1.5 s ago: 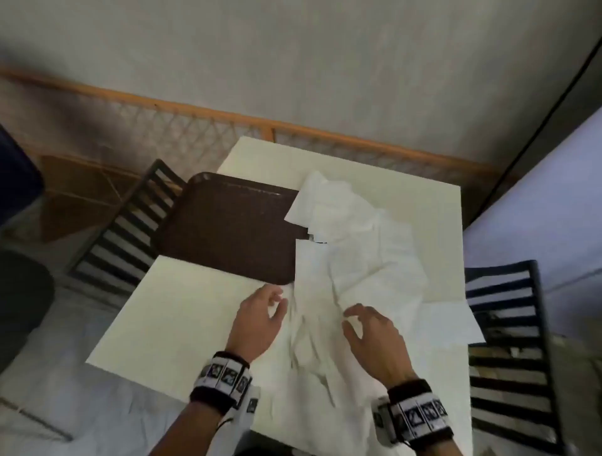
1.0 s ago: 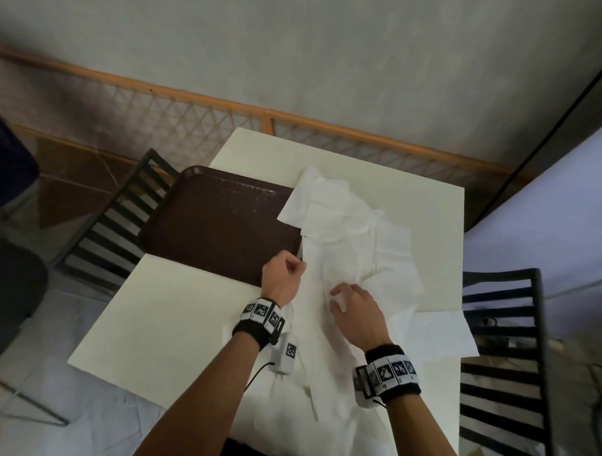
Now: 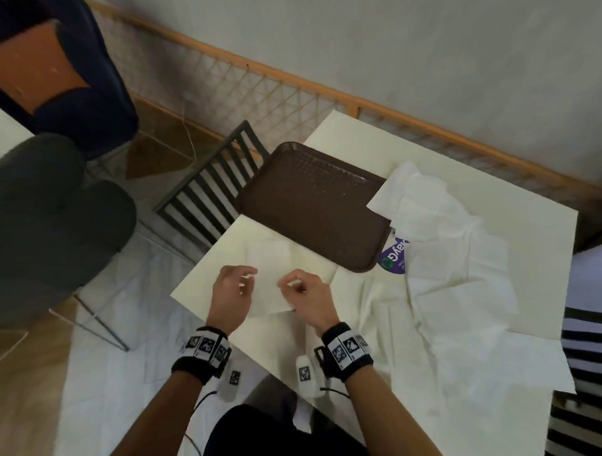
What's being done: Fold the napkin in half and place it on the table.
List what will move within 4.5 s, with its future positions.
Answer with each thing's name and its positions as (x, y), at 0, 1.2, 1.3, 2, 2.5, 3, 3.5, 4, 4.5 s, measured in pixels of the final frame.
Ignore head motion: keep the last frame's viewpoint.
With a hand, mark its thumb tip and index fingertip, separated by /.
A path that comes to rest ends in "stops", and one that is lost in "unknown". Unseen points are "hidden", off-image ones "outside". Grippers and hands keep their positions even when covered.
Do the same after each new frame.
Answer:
white paper napkin: (268, 275) (261, 262) (265, 260) (259, 262) (259, 262) (259, 262) hidden hidden hidden
white paper napkin: hidden hidden hidden (327, 322) (350, 297) (311, 283) (261, 270) (240, 269) (239, 274)
left hand: (249, 281)/(259, 275) (243, 272)/(241, 260) (250, 278)/(252, 258) (298, 280)/(284, 251) (355, 293)/(348, 283) (315, 284)/(307, 265) (259, 266)/(263, 262) (225, 257)/(238, 245) (222, 240)/(235, 251)
right hand: (286, 287)/(281, 286) (276, 263)/(283, 272) (275, 261)/(283, 271) (343, 293)/(333, 288) (357, 272)/(359, 263) (336, 271)/(338, 279) (280, 243)/(283, 241) (257, 268)/(267, 254) (255, 243)/(258, 253)

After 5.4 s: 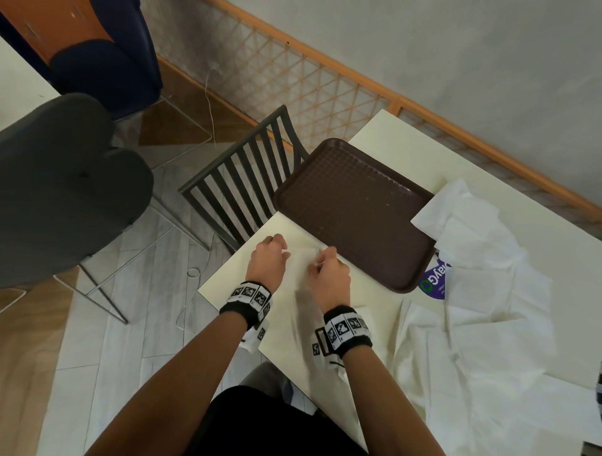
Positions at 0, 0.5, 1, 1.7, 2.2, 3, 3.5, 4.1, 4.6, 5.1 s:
white paper napkin: hidden (356, 344) (409, 342) (402, 340) (414, 318) (399, 310) (415, 333) (425, 333) (400, 314) (356, 290)
left hand: (286, 252)/(283, 248) (356, 331)/(349, 310) (399, 338)/(386, 326) (387, 338)/(370, 315) (395, 309)/(387, 325) (385, 293)/(380, 317) (429, 311)/(425, 322) (424, 307)/(422, 315) (377, 277)/(373, 272) (317, 283)/(324, 272)
right hand: (315, 265)/(319, 262) (365, 324)/(371, 318) (423, 312)/(439, 318) (426, 342)/(434, 338) (442, 294)/(429, 288) (437, 308)/(431, 317) (415, 314)/(413, 312) (423, 311)/(418, 309) (417, 312)/(405, 312) (377, 281)/(373, 272)

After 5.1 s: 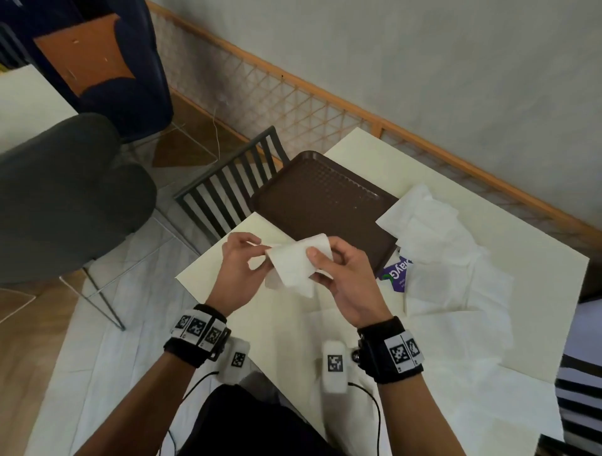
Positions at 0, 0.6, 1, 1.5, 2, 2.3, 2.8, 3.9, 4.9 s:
white paper napkin: (298, 263) (259, 242) (243, 241) (242, 248) (256, 247) (262, 250) (266, 257) stops
white paper napkin: hidden hidden hidden hidden hidden hidden (325, 335) (291, 287) (274, 290)
left hand: (271, 262)/(277, 252) (235, 223)/(256, 234) (238, 224)/(233, 249) (243, 230)/(239, 254) (253, 246)/(248, 249) (258, 259)/(256, 244) (310, 316)/(302, 301) (265, 265)/(274, 270) (269, 274)/(268, 270)
right hand: (312, 253)/(311, 246) (273, 249)/(295, 237) (263, 238)/(288, 232) (267, 227)/(277, 246) (276, 257)/(285, 251) (279, 260)/(280, 255) (332, 322)/(335, 311) (311, 279)/(306, 273) (292, 253)/(295, 270)

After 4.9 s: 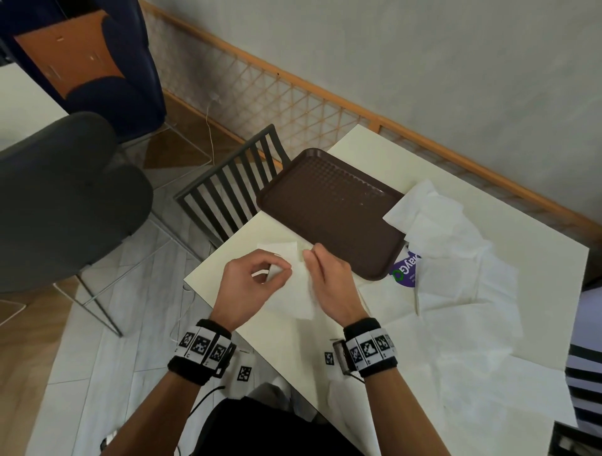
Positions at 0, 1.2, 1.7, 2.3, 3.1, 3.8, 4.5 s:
white paper napkin: (293, 290) (279, 261) (279, 261) (279, 261) hidden hidden hidden
white paper napkin: hidden (378, 310) (374, 316) (348, 302) (329, 256) (308, 268) (273, 260)
left hand: (288, 273)/(287, 269) (306, 307)/(311, 298) (330, 311)/(332, 307) (330, 295)/(327, 298) (311, 250)/(314, 246) (284, 239)/(291, 245) (265, 249)/(263, 244)
right hand: (309, 251)/(314, 268) (391, 300)/(394, 298) (382, 308)/(388, 307) (352, 301)/(373, 285) (336, 256)/(335, 244) (329, 258)/(321, 253) (320, 228)/(318, 241)

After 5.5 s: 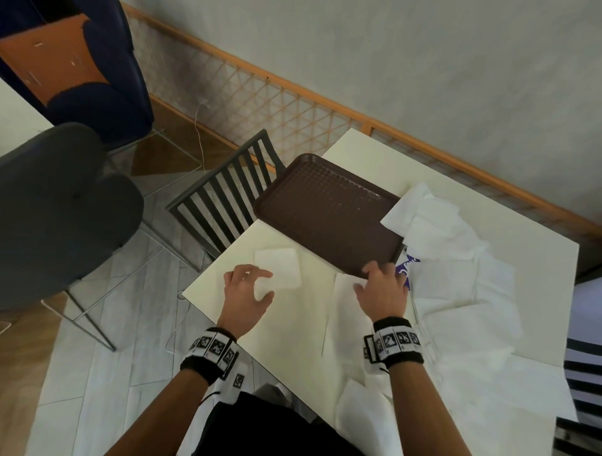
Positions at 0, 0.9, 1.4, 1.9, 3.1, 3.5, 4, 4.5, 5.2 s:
white paper napkin: (346, 315) (342, 268) (334, 290) (324, 287) (278, 264) (278, 269) stops
white paper napkin: hidden hidden hidden hidden hidden hidden (386, 410) (403, 423) (396, 381)
left hand: (270, 294)/(270, 277) (332, 268)/(333, 263) (295, 268)/(305, 273) (298, 255)/(303, 251) (262, 259)/(266, 249) (281, 288)/(276, 266) (360, 408)/(353, 393) (396, 382)/(371, 354) (357, 366)/(382, 353)
right hand: (358, 285)/(366, 274) (349, 280)/(346, 272) (354, 280)/(350, 274) (344, 276)/(334, 273) (293, 254)/(291, 252) (315, 272)/(313, 268) (382, 398)/(385, 383) (399, 390)/(421, 398) (400, 342)/(397, 337)

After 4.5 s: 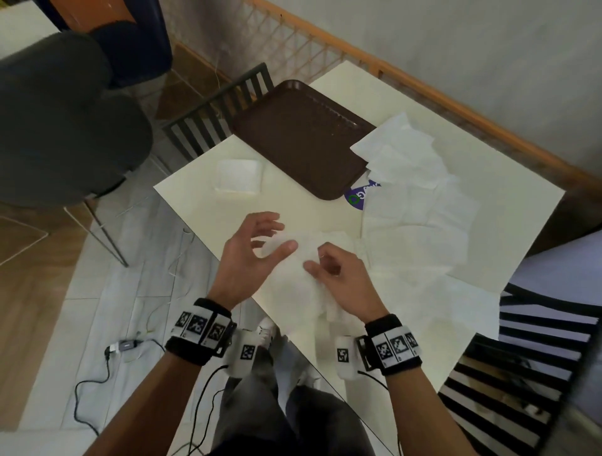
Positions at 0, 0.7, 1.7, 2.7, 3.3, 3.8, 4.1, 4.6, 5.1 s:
white paper napkin: (293, 277) (285, 234) (214, 157) (236, 168) (233, 170) (233, 170) (233, 170) hidden hidden
white paper napkin: hidden (286, 306) (286, 306) (286, 306) (288, 307) (284, 227) (285, 187) (255, 160) (231, 149)
left hand: (294, 244)/(279, 222) (258, 223)/(277, 210) (198, 136)/(208, 146) (231, 177)/(232, 160) (260, 251)/(261, 247) (279, 234)/(269, 227) (262, 190)/(259, 188) (230, 139)/(235, 134) (198, 124)/(207, 125)
right hand: (306, 263)/(322, 269) (305, 214)/(298, 203) (244, 124)/(241, 136) (249, 171)/(248, 167) (291, 290)/(283, 278) (292, 220)/(304, 222) (292, 191)/(290, 183) (269, 151)/(261, 141) (252, 139)/(240, 135)

